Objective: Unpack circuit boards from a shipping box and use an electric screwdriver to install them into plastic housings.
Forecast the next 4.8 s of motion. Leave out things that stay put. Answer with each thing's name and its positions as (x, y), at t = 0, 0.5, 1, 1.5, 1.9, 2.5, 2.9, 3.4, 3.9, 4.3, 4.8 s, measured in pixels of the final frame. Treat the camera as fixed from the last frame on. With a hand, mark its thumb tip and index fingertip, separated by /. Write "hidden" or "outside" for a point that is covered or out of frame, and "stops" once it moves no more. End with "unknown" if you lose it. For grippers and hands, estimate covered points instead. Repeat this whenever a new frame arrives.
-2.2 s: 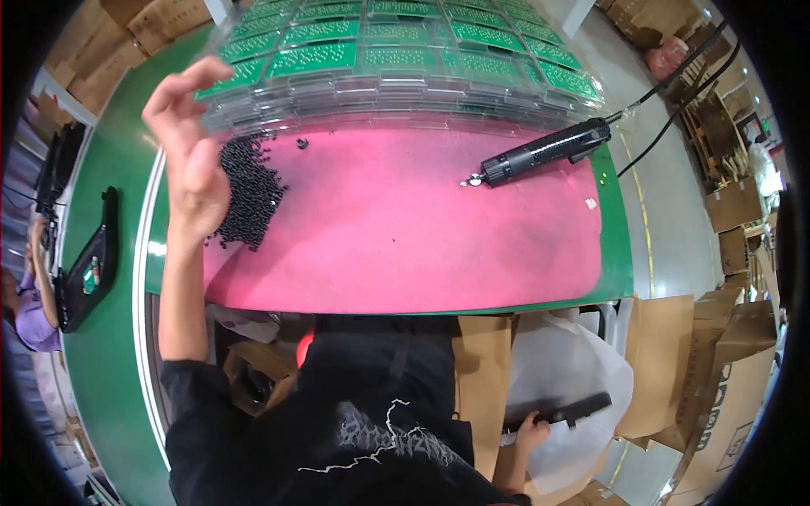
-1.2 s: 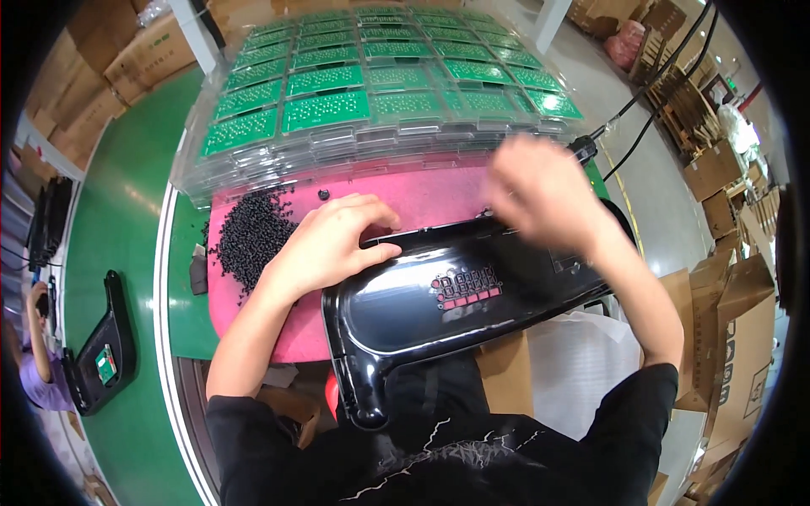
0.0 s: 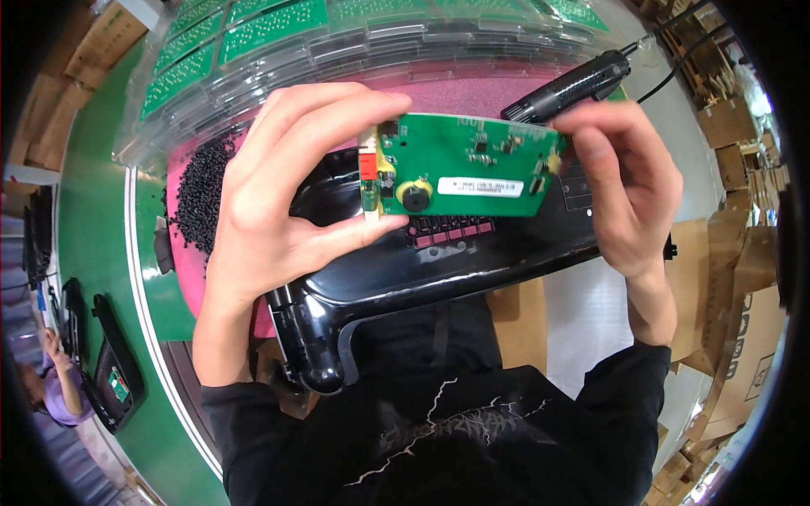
green circuit board: (462, 167) (453, 237) (431, 212) stops
black electric screwdriver: (567, 89) (567, 89) (567, 89) (567, 89) (567, 89) (564, 63) (579, 50) (542, 191) (566, 236) (545, 224) (610, 157)
pinch of small black screws: hidden hidden hidden hidden hidden hidden hidden (376, 187) (408, 191) (390, 200) hidden
left hand: (396, 214)/(392, 99) (393, 275)/(400, 203) (380, 261)/(381, 182) (372, 261)/(376, 178) (382, 259)/(371, 176) (254, 172)/(260, 154) (269, 137)/(273, 118) (365, 171)/(375, 172) (377, 202)/(376, 186) (381, 217)/(388, 191) (378, 197)/(368, 190)
right hand: (569, 137)/(564, 125) (512, 257)/(512, 193) unknown

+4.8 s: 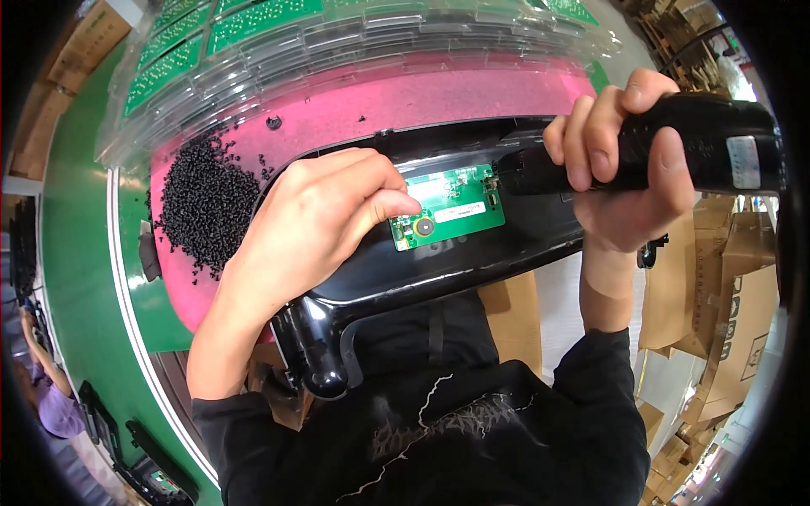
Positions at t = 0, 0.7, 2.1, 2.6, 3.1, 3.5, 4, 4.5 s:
black electric screwdriver: (633, 152) (597, 118) (613, 185) (574, 153) (562, 117) (549, 98) (531, 93) (520, 77)
pinch of small black screws: hidden hidden (425, 198) (405, 178) (393, 161) hidden hidden hidden
left hand: (402, 199)/(391, 192) (413, 232)/(411, 222) (408, 202)/(407, 186) (391, 187)/(383, 170) (385, 175)/(377, 160) (363, 163)/(365, 157) (362, 178)/(358, 176) (378, 186)/(369, 181)
right hand: (678, 146)/(631, 88) (610, 97)/(569, 71) (755, 231)/(711, 112) (741, 195)/(693, 70) (682, 104)/(567, 12) (577, 67)/(477, 40) (466, 103)/(417, 69) (449, 87)/(404, 63)

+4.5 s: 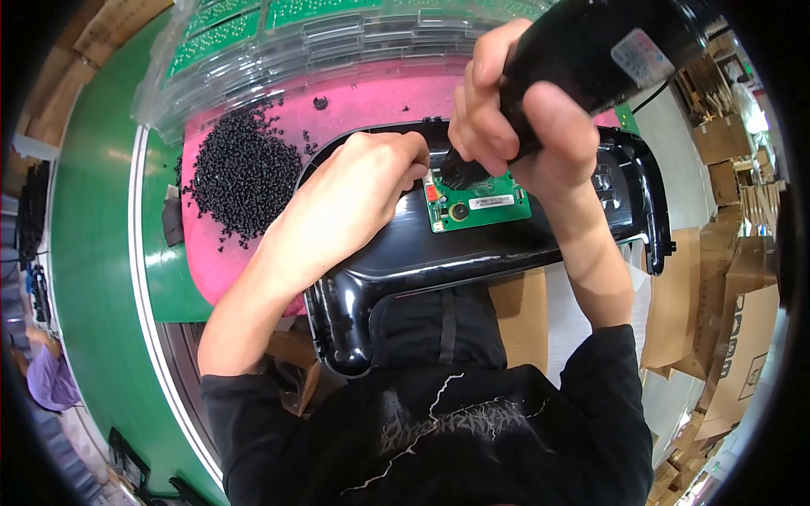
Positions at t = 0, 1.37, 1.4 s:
black electric screwdriver: (570, 82) (595, 166) (593, 166)
left hand: (422, 171)/(413, 166) (434, 183)/(436, 167) (433, 185)/(434, 168)
right hand: (524, 81)/(474, 55) (639, 195)/(557, 134) (632, 196)/(552, 136)

